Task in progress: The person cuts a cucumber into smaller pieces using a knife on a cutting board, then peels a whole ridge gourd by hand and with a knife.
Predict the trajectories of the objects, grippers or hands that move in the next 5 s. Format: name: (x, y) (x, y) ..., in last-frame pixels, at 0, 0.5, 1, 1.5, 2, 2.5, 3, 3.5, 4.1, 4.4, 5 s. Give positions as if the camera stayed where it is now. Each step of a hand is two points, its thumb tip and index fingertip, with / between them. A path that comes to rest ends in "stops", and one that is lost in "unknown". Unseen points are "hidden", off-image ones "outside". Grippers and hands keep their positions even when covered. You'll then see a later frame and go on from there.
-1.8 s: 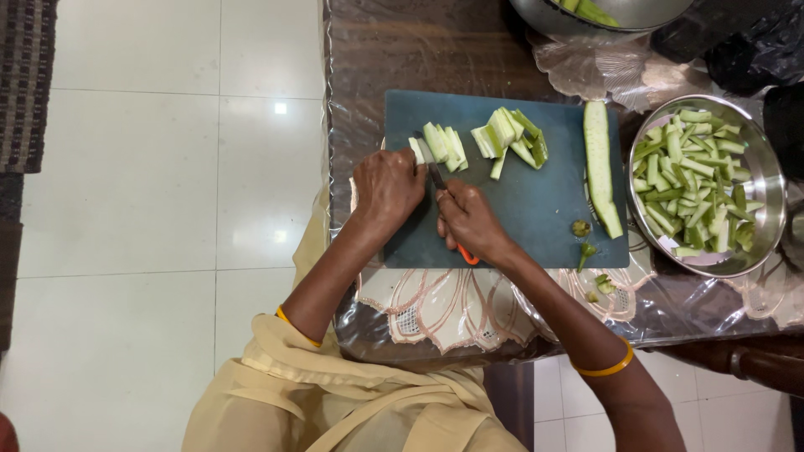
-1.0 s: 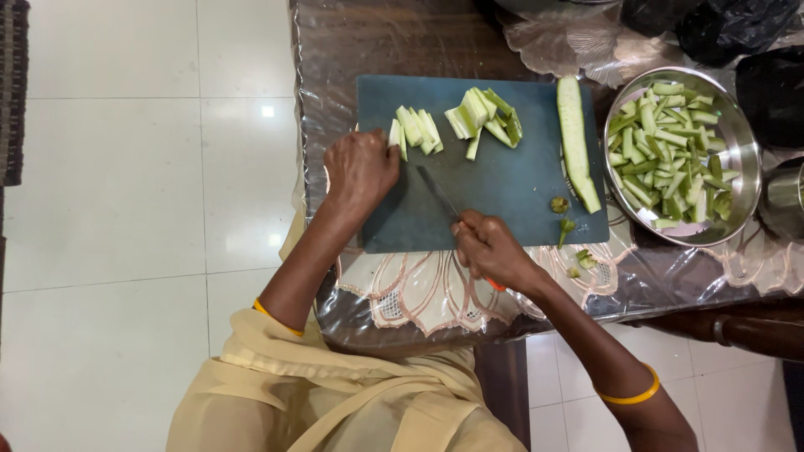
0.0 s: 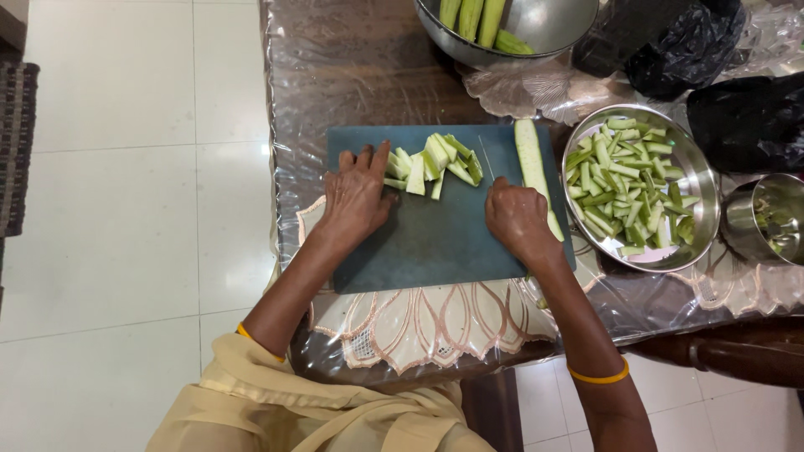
orange-handled knife: (496, 192) (502, 198) (500, 205) stops
bunch of cut green gourd strips: (432, 163) (436, 158) (435, 163) (434, 162) (433, 163) (429, 175) (438, 171) (568, 152) (637, 163) hidden hidden
left hand: (390, 200)/(383, 142) (396, 194)/(395, 148) (398, 197)/(394, 148) (400, 193)/(394, 148) (399, 195)/(392, 143) (402, 187)/(409, 149) (429, 187)/(426, 148) (555, 162)/(556, 134) (585, 149)/(603, 107) (506, 137)/(514, 111) (413, 168)/(415, 145)
right hand: (489, 191)/(501, 199) (500, 206)/(506, 217) (472, 179)/(486, 177) (476, 174)/(482, 164) (474, 148)/(481, 145) (419, 196)/(429, 150) (434, 185)/(435, 153) (564, 162)/(562, 131) (685, 166)/(690, 152) (528, 202)/(530, 193) (460, 171)/(461, 157)

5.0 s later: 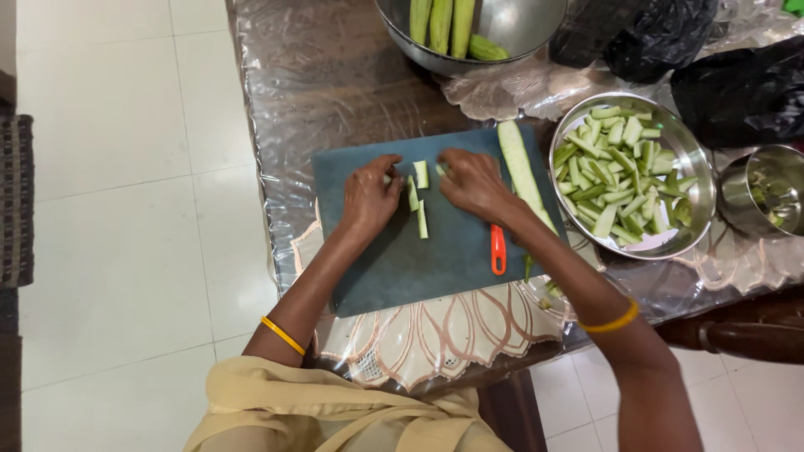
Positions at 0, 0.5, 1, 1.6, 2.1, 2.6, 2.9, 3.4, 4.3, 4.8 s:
small handful of gourd strips: (418, 181) (410, 181) (400, 183) (412, 194) (442, 189) (665, 153) hidden hidden hidden hidden
halved green gourd piece: (521, 177) (521, 177) (521, 177) (521, 177) (521, 177) (521, 177) (521, 177) (521, 177) (526, 172) (464, 167)
left hand: (398, 178)/(398, 155) (388, 178)/(384, 135) (379, 179)/(352, 116) (399, 174)/(402, 149) (435, 157)/(432, 137) (428, 137)/(426, 116) (394, 133)/(397, 121) (406, 143)/(413, 130) (417, 147)/(423, 131) (402, 136)/(389, 96)
right hand: (446, 176)/(445, 162) (428, 178)/(428, 166) (411, 197)/(419, 181) (410, 183)/(416, 178) (435, 189)/(438, 168) (663, 150)/(667, 145) (618, 141)/(627, 147) (418, 233)/(423, 220) (527, 186)/(537, 175) (473, 188)/(472, 156)

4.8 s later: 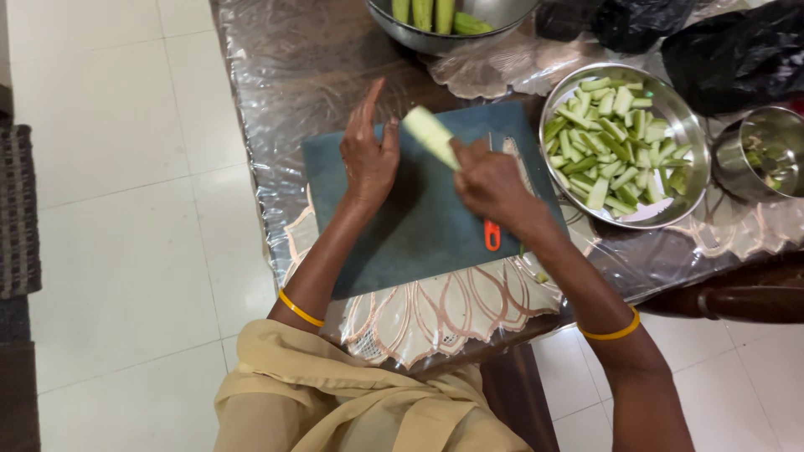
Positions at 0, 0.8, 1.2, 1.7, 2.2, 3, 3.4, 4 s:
orange-handled knife: (491, 192) (500, 205) (504, 205) (501, 197) (487, 196) (469, 184) (498, 236) (437, 197)
halved green gourd piece: (452, 153) (423, 179) (423, 171) (412, 170) (416, 178) (418, 171) (405, 178) (402, 178)
left hand: (388, 126)/(373, 87) (409, 196)/(411, 156) (412, 191)/(400, 177) (403, 199)/(386, 148) (397, 205)/(385, 156) (391, 200)/(386, 172) (391, 197)/(386, 175) (389, 203)/(378, 172)
right hand: (463, 174)/(460, 141) (495, 216)/(501, 187) (500, 215)/(505, 184) (500, 219)/(510, 181) (490, 213)/(494, 189) (482, 205)/(478, 188) (503, 246)/(504, 238) (443, 213)/(444, 194)

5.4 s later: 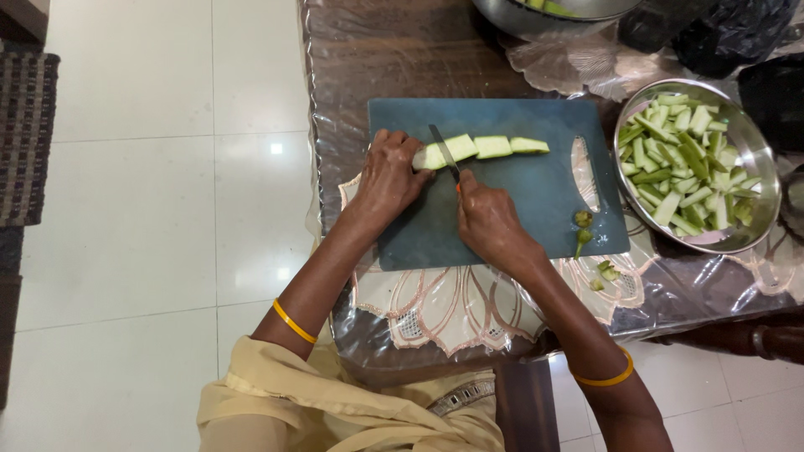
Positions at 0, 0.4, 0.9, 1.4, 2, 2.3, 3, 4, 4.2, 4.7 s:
orange-handled knife: (457, 180) (476, 215) (509, 178) (468, 192) (461, 188) (455, 188) (467, 209) (462, 203) (485, 234) (447, 190)
thick green gourd chunk: (460, 147) (460, 147) (465, 123) (461, 128) stops
green gourd chunk: (492, 147) (492, 147) (508, 136) (502, 139) stops
left hand: (428, 175)/(421, 148) (427, 174)/(417, 152) (425, 194)/(408, 181) (435, 193)/(416, 161) (431, 184)/(418, 151) (434, 188)/(417, 145) (429, 184)/(417, 155) stops
right hand: (462, 198)/(464, 177) (487, 238)/(485, 232) (513, 193)/(509, 178) (475, 210)/(475, 184) (470, 208)/(467, 181) (463, 206)/(461, 184) (475, 231)/(472, 214) (469, 226)/(466, 210) (491, 254)/(489, 237) (454, 209)/(455, 188)

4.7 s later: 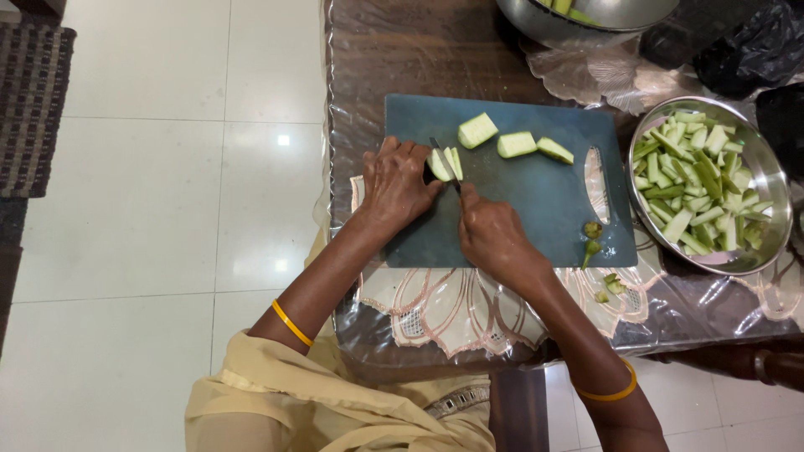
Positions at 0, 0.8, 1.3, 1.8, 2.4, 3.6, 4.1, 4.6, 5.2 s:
orange-handled knife: (460, 191) (478, 218) (457, 196) (458, 195) (494, 250) (499, 216) (504, 205) (461, 176) (467, 185)
halved green gourd piece: (443, 164) (447, 165) (449, 166) (446, 165) (450, 165) (489, 172) (496, 168) (504, 161) (504, 161)
thick green gourd chunk: (476, 131) (476, 131) (476, 131) (476, 131) (476, 131) (454, 136) (438, 152) stops
left hand: (441, 185)/(429, 156) (440, 193)/(428, 160) (439, 190)/(431, 157) (440, 191)/(424, 165) (439, 186)/(429, 159) (441, 152)/(445, 122) (439, 171)/(426, 137) (438, 172)/(427, 130) (436, 170)/(421, 136)
right hand: (465, 211)/(468, 189) (481, 236)/(480, 211) (461, 212)/(462, 197) (461, 211)/(462, 195) (503, 271)/(500, 242) (506, 232)/(509, 203) (505, 220)/(505, 201) (462, 186)/(463, 174) (469, 197)/(465, 181)

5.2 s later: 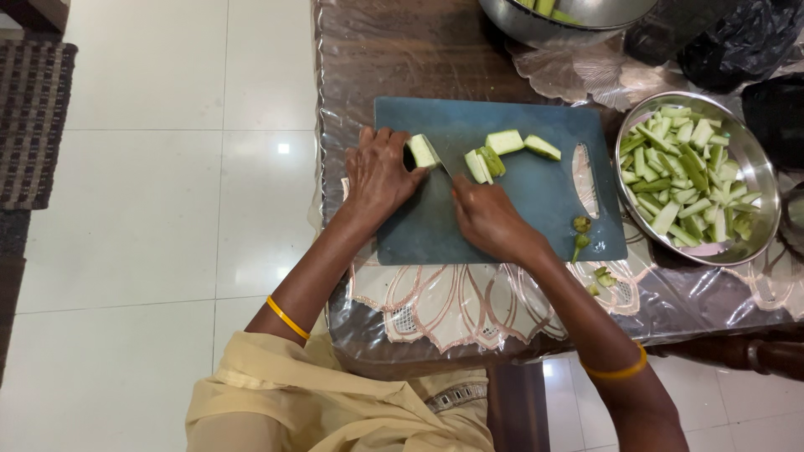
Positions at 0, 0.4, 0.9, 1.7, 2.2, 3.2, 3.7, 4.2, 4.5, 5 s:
orange-handled knife: (455, 186) (475, 207) (450, 178) (448, 180) (468, 215) (447, 189) (476, 217) (444, 184) (446, 184) (489, 232)
right hand: (456, 197)/(452, 181) (481, 224)/(478, 204) (453, 190)/(453, 177) (453, 194)/(450, 171) (474, 234)/(472, 225) (454, 209)/(452, 189) (480, 234)/(476, 215) (451, 198)/(447, 175) (450, 195)/(444, 187) (496, 253)/(492, 231)

